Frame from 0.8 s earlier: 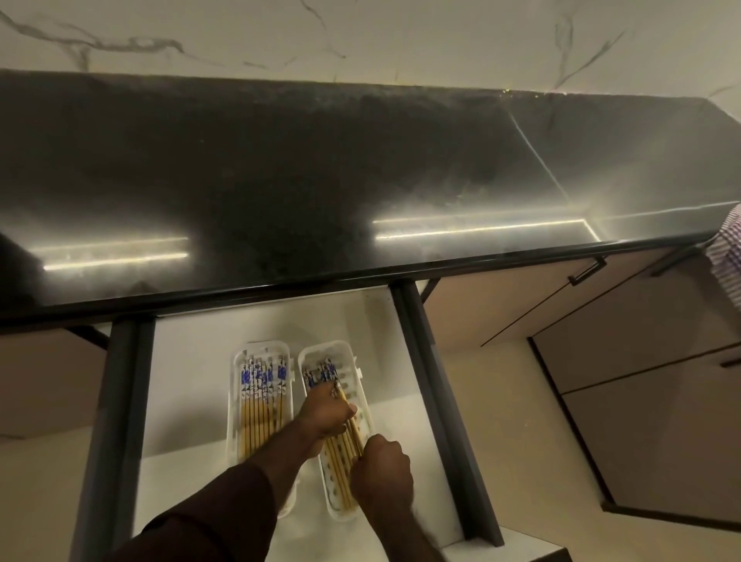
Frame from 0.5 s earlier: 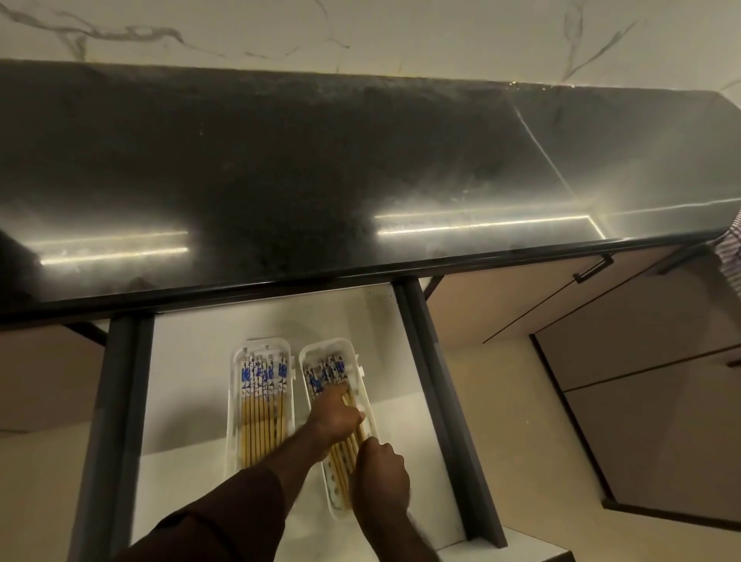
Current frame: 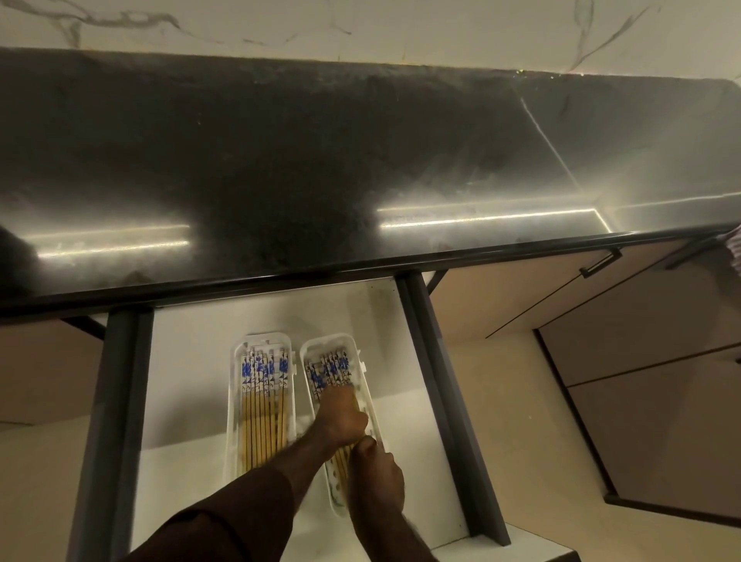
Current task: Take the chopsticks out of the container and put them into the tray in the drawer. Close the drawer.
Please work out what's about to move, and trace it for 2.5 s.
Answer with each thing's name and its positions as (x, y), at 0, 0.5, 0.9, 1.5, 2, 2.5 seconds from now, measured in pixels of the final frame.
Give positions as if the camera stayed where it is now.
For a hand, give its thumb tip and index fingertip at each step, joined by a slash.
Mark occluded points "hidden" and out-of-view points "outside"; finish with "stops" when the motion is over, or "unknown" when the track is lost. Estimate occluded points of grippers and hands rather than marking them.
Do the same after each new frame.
left hand: (364, 414)/(359, 400) (356, 420)/(359, 400) (358, 419)/(360, 401) (352, 422)/(358, 404) (324, 443)/(327, 409) outside
right hand: (347, 455)/(361, 445) (341, 465)/(358, 433) (339, 464)/(358, 437) (343, 476)/(356, 453) (338, 482)/(354, 452) outside

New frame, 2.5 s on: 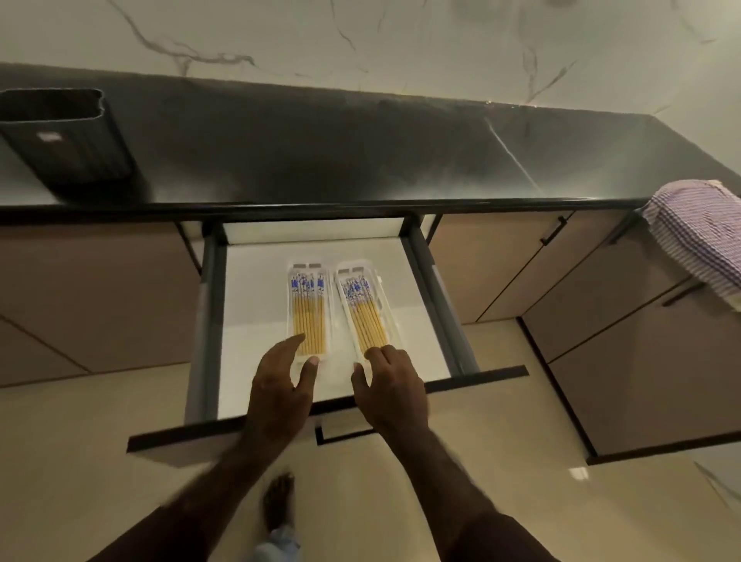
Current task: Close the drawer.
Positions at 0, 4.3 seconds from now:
white kitchen drawer with dark sides: (324, 324) (320, 251)
left hand: (313, 361)/(303, 337) (289, 218)/(270, 193)
right hand: (354, 365)/(364, 359) (318, 243)/(320, 234)

